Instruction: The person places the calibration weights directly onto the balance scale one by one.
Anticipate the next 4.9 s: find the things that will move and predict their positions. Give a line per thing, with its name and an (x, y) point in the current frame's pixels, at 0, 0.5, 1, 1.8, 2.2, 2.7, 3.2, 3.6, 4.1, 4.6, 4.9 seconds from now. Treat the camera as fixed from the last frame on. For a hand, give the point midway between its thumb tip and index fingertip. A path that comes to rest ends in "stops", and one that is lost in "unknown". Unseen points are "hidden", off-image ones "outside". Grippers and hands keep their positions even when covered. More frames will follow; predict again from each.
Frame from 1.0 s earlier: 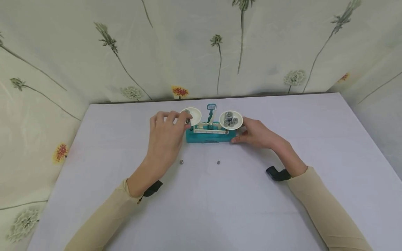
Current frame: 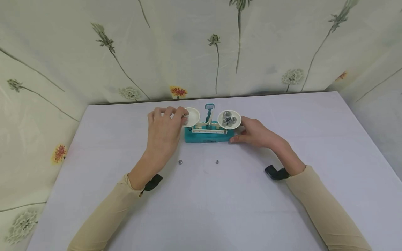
left hand: (194, 118) (195, 119) (194, 119) (201, 129) (207, 137) (212, 142) (215, 147) (217, 149) (220, 152) (223, 157) (225, 159)

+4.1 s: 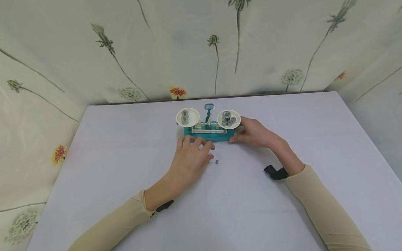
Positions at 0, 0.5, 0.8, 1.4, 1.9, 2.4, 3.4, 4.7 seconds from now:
left hand: (220, 152) (223, 157) (224, 159) (226, 159) (226, 160) (225, 161) (223, 160) (217, 148)

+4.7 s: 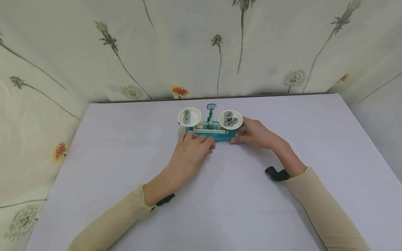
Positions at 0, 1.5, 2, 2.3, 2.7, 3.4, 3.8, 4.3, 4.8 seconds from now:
left hand: (219, 148) (212, 131) (208, 128) (206, 122) (205, 117) (205, 114) (205, 116) (205, 118) (206, 121)

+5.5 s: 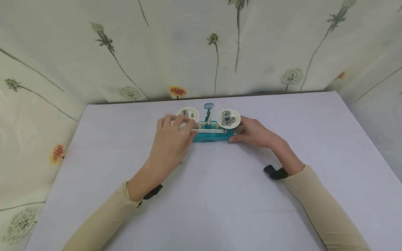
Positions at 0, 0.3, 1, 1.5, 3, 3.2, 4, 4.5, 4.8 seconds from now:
left hand: (204, 131) (204, 134) (202, 139) (200, 141) (191, 159) (190, 160) (190, 158) (192, 156) (192, 153)

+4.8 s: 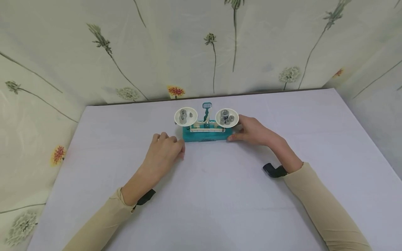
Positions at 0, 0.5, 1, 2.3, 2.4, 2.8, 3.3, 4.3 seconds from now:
left hand: (191, 153) (193, 146) (194, 143) (198, 129) (198, 128) (199, 124) (201, 121) (200, 119)

